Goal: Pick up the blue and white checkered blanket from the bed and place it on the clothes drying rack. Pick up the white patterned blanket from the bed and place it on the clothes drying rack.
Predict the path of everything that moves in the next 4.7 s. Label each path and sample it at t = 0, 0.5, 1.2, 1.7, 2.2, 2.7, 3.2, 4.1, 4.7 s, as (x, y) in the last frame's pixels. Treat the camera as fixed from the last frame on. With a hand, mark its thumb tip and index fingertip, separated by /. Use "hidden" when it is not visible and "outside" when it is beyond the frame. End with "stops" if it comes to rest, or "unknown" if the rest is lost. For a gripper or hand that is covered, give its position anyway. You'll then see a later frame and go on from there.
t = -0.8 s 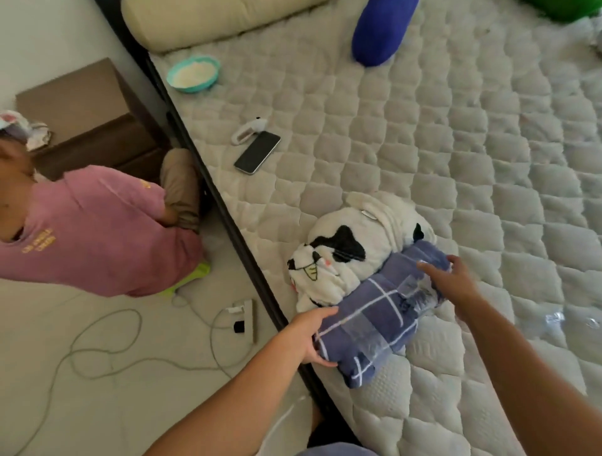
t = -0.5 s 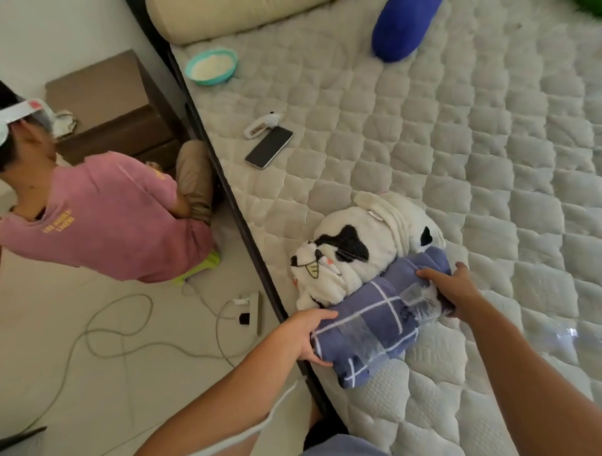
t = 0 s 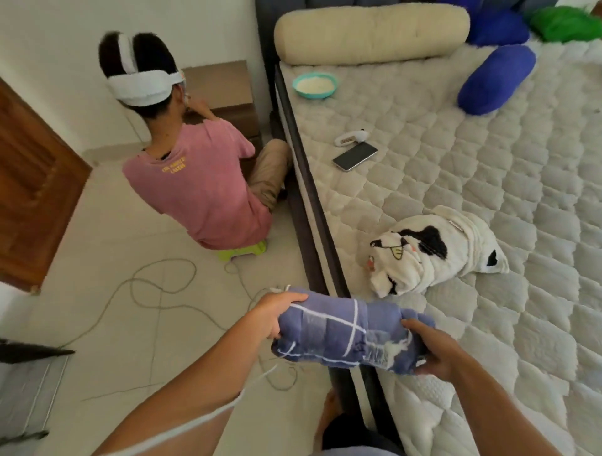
rolled blue and white checkered blanket: (351, 331) (116, 359) outside outside outside outside outside outside outside
left hand: (313, 296)/(301, 306) outside outside outside outside outside outside (65, 265)/(61, 267) (310, 304)/(306, 308)
right hand: (397, 326)/(405, 334) (174, 330)/(173, 332) outside outside outside outside outside (133, 235)/(134, 237) (388, 346)/(384, 340)

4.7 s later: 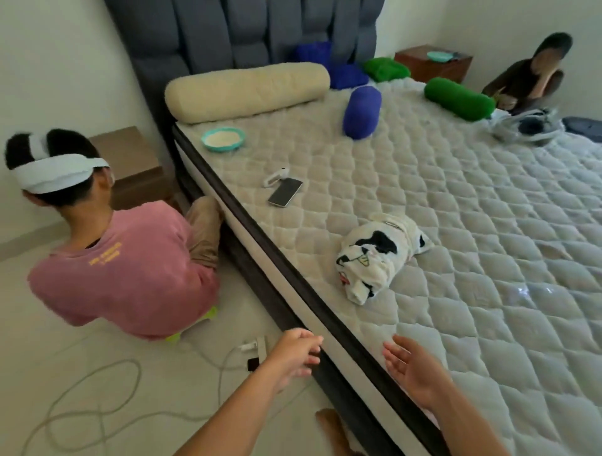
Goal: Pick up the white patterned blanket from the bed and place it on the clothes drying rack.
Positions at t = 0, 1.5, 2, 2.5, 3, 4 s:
rolled white cow-patterned blanket: (380, 254) (384, 262) (261, 368) outside hidden hidden
left hand: (321, 336)/(319, 342) (349, 259)/(342, 274) (184, 405)/(172, 416) unknown
right hand: (396, 340)/(388, 338) (401, 262)/(401, 268) (304, 328)/(301, 317) outside outside unknown

